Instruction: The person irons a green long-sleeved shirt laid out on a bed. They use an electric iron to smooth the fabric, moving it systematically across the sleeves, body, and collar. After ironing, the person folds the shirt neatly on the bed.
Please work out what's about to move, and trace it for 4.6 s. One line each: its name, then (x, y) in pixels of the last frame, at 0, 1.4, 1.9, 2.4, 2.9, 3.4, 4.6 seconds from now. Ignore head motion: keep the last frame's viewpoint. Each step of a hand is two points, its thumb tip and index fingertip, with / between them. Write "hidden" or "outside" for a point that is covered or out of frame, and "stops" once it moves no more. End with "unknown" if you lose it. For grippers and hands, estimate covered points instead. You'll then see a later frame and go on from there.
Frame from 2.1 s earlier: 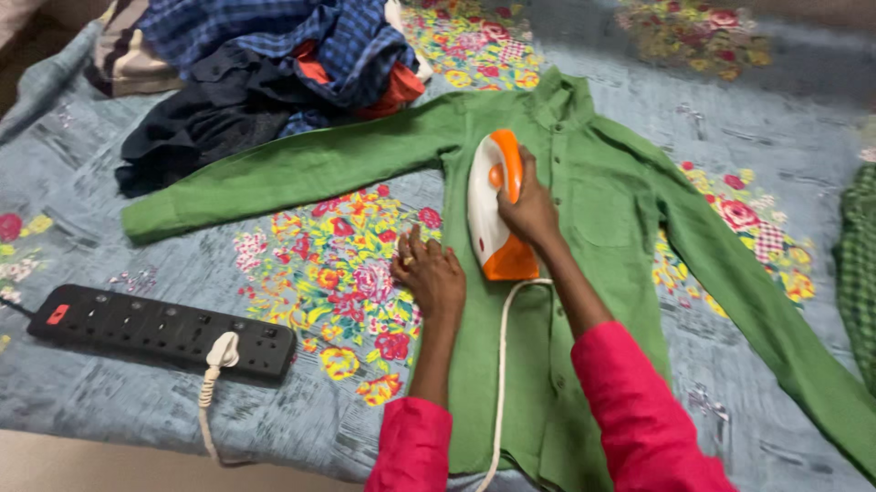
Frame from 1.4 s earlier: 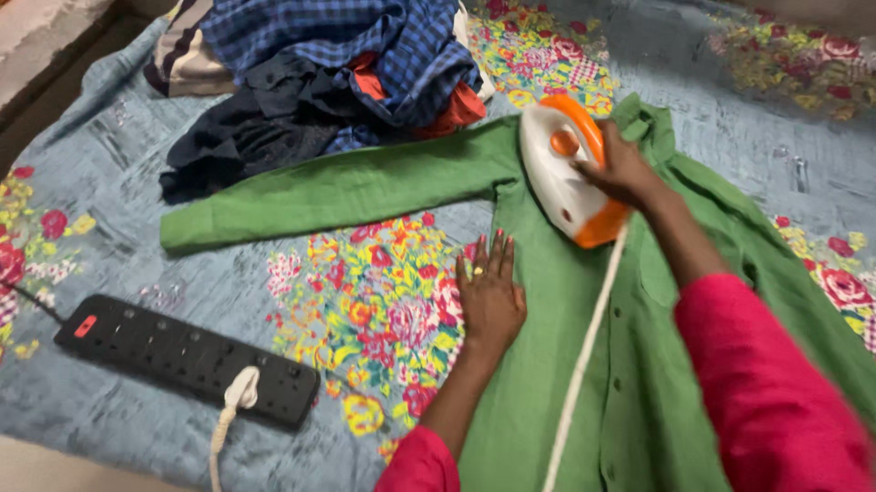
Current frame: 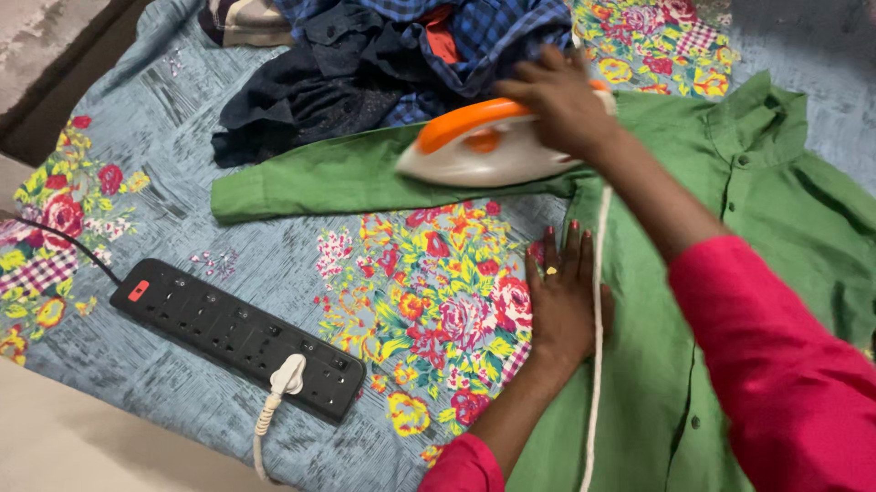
orange and white electric iron: (504, 142) (373, 155) (353, 152) (388, 164) (352, 166) (374, 160) (303, 162)
left hand: (602, 288)/(583, 231) (617, 299)/(603, 257) (608, 296)/(600, 262) (570, 270)/(562, 240) (391, 233)/(387, 216) (377, 217)/(298, 197) (375, 211)/(298, 213)
right hand: (533, 110)/(506, 98) (389, 120)/(355, 100) (380, 120)/(347, 103) (410, 136)/(390, 123) (371, 133)/(352, 122) (355, 151)/(374, 122) (277, 156)/(292, 117)

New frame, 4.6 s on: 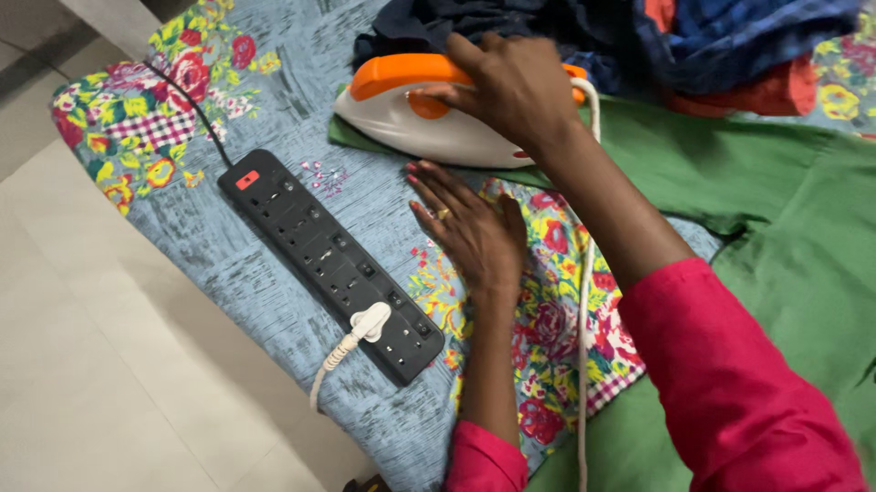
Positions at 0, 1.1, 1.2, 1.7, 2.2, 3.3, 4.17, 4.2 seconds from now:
orange and white electric iron: (454, 112) (649, 155) (606, 155) (628, 142) (809, 198) outside (873, 246) (874, 241)
left hand: (506, 191)/(426, 167) (576, 215)/(515, 149) (567, 206)/(500, 149) (575, 214)/(544, 145) (588, 217)/(551, 162) (640, 247)/(606, 180) stops
right hand: (430, 97)/(462, 56) (646, 145)/(679, 110) (586, 146)/(617, 105) (604, 129)/(650, 97) (838, 183)/outside outside outside outside

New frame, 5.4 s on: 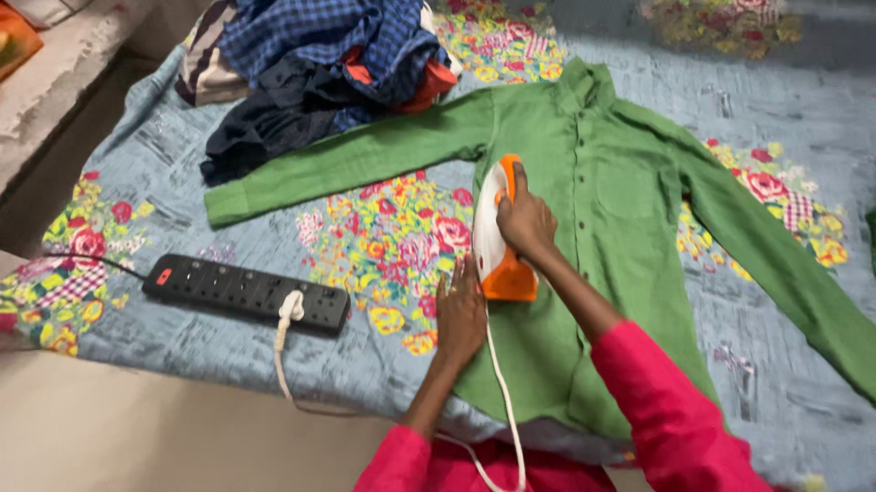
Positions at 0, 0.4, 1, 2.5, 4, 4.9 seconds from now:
orange and white electric iron: (504, 228) (522, 252) (541, 269) (527, 269) (513, 216) (558, 311)
left hand: (484, 289)/(465, 257) (579, 442)/(604, 399) (498, 304)/(487, 267) (487, 308)/(470, 273) (493, 322)/(468, 284) (488, 322)/(469, 285)
right hand: (502, 199)/(521, 161) (520, 220)/(534, 183) (541, 242)/(556, 199) (525, 238)/(537, 195) (510, 185)/(520, 148) (558, 287)/(575, 240)

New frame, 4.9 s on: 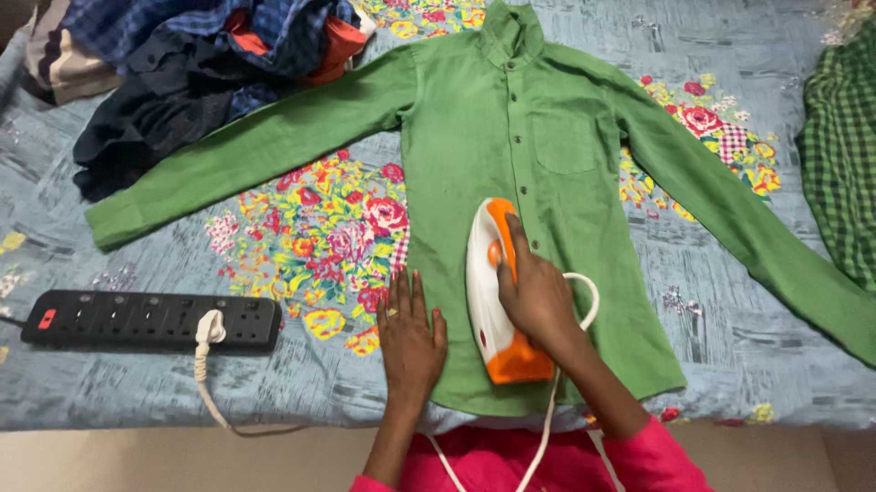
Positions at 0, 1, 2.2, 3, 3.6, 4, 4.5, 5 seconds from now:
orange and white electric iron: (506, 290) (495, 163) (495, 163) (535, 218) (611, 319) (592, 256) (555, 160) (554, 107)
left hand: (436, 309)/(411, 272) (441, 301)/(417, 266) (449, 270)/(445, 245) (459, 271)/(450, 238) (529, 320)/(547, 303) (529, 335)/(530, 321) (526, 337)/(529, 325) (529, 318)/(528, 267)
right hand: (503, 263)/(516, 211) (535, 194)/(528, 189) (507, 172)/(527, 139) (525, 170)/(538, 137) (608, 284)/(622, 233) (583, 232)/(587, 180) (552, 130)/(572, 92) (551, 68)/(569, 32)

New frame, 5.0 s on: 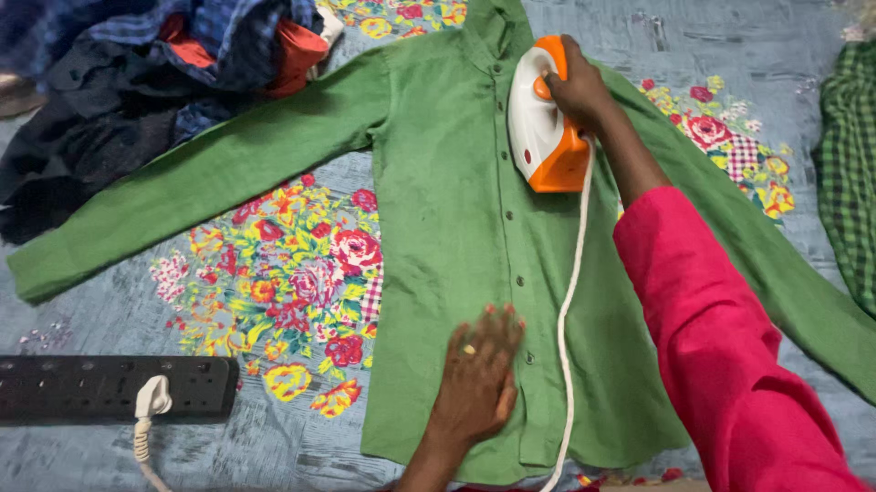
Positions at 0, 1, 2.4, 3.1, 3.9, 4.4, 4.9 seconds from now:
orange and white electric iron: (547, 116) (564, 200) (593, 333) (634, 331) (644, 352) (654, 314) (636, 247)
left hand: (520, 383)/(519, 324) (628, 463)/(626, 426) (522, 367)/(517, 317) (527, 375)/(522, 320) (521, 365)/(521, 314) (521, 337)/(536, 288) (519, 331)/(531, 287)
right hand: (544, 72)/(565, 29) (558, 165)/(574, 117) (587, 301)/(605, 240) (644, 304)/(660, 245) (646, 316)/(668, 253) (657, 283)/(675, 223) (641, 212)/(668, 155)

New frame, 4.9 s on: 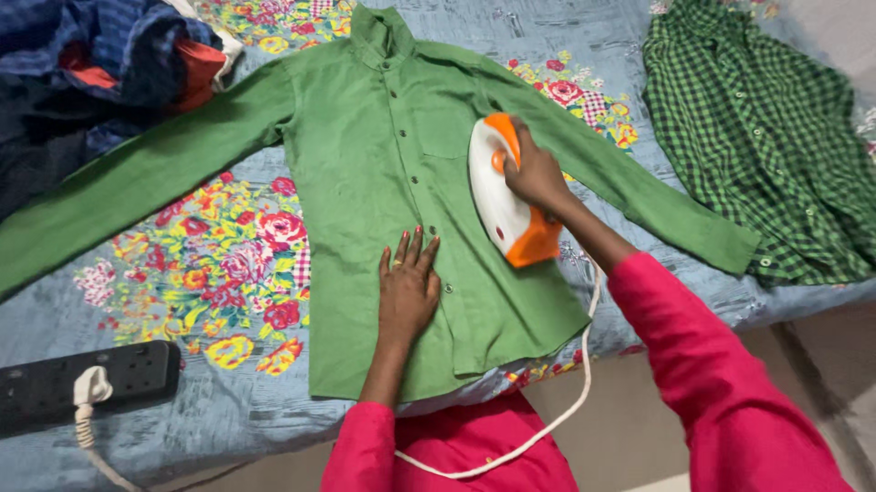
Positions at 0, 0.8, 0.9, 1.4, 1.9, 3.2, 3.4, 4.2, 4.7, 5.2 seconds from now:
orange and white electric iron: (512, 190) (479, 223) (468, 213) (501, 312) (461, 190) (450, 71) (480, 79) (584, 130) (508, 81) (470, 68)
left hand: (431, 274)/(434, 235) (427, 279)/(427, 249) (427, 275)/(424, 246) (412, 272)/(403, 232) (421, 256)/(403, 211) (429, 177)/(415, 140) stops
right hand: (507, 160)/(517, 113) (466, 196)/(462, 149) (452, 185)/(451, 141) (491, 294)/(485, 234) (445, 162)/(450, 118) (451, 58)/(422, 16) (484, 66)/(452, 26) (590, 121)/(573, 79) (508, 71)/(485, 29) (469, 52)/(452, 15)

